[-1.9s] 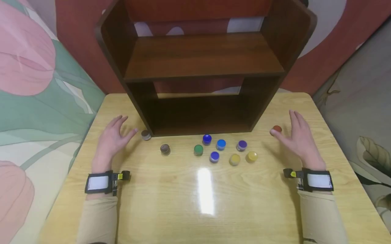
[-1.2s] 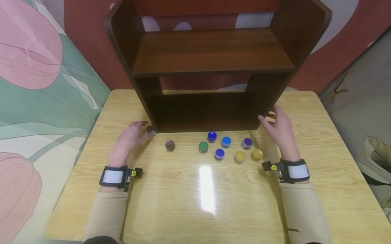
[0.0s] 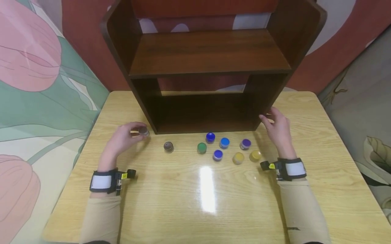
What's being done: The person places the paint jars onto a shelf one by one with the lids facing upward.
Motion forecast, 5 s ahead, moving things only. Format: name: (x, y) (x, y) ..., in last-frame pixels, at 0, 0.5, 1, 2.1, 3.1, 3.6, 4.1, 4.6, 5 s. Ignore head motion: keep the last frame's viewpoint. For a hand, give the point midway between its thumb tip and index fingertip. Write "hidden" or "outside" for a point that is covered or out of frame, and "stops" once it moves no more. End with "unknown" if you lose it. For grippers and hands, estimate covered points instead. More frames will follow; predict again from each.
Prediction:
brown paint jar with white label: (144, 131) (146, 129) (150, 127) (153, 124) (145, 107) (148, 101) (145, 88) (145, 76) (146, 65)
left hand: (148, 132) (149, 129) (152, 127) (155, 123) (148, 106) (151, 99) (148, 85) (147, 73) (148, 61)

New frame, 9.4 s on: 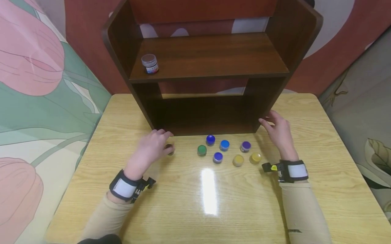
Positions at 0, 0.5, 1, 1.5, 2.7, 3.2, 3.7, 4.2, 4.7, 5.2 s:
dark brown paint jar: (170, 149) (171, 149) (173, 148) (174, 145) (179, 146) (179, 147) (180, 147) (183, 141) (184, 136) (181, 129)
left hand: (175, 144) (174, 153) (173, 152) (177, 148) (184, 149) (183, 150) (184, 148) (187, 143) (188, 135) (185, 130)

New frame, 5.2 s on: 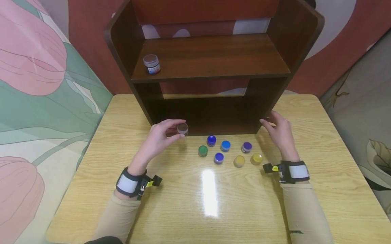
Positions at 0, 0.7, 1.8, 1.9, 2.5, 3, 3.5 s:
dark brown paint jar: (183, 129) (180, 120) (179, 107) (179, 106) (176, 103) (175, 93) (176, 76)
left hand: (186, 130) (183, 121) (183, 107) (183, 107) (181, 104) (179, 92) (180, 74)

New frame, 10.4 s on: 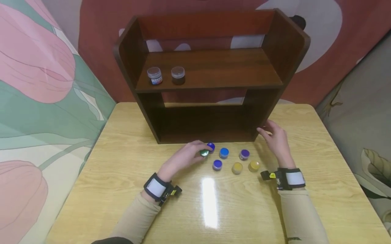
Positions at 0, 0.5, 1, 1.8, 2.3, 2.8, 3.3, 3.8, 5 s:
green paint jar: (205, 153) (205, 151) (205, 148) (208, 145) (207, 137) (206, 128) (207, 116) (206, 109) (202, 95)
left hand: (210, 155) (210, 151) (209, 148) (212, 144) (210, 136) (210, 128) (210, 116) (210, 109) (205, 95)

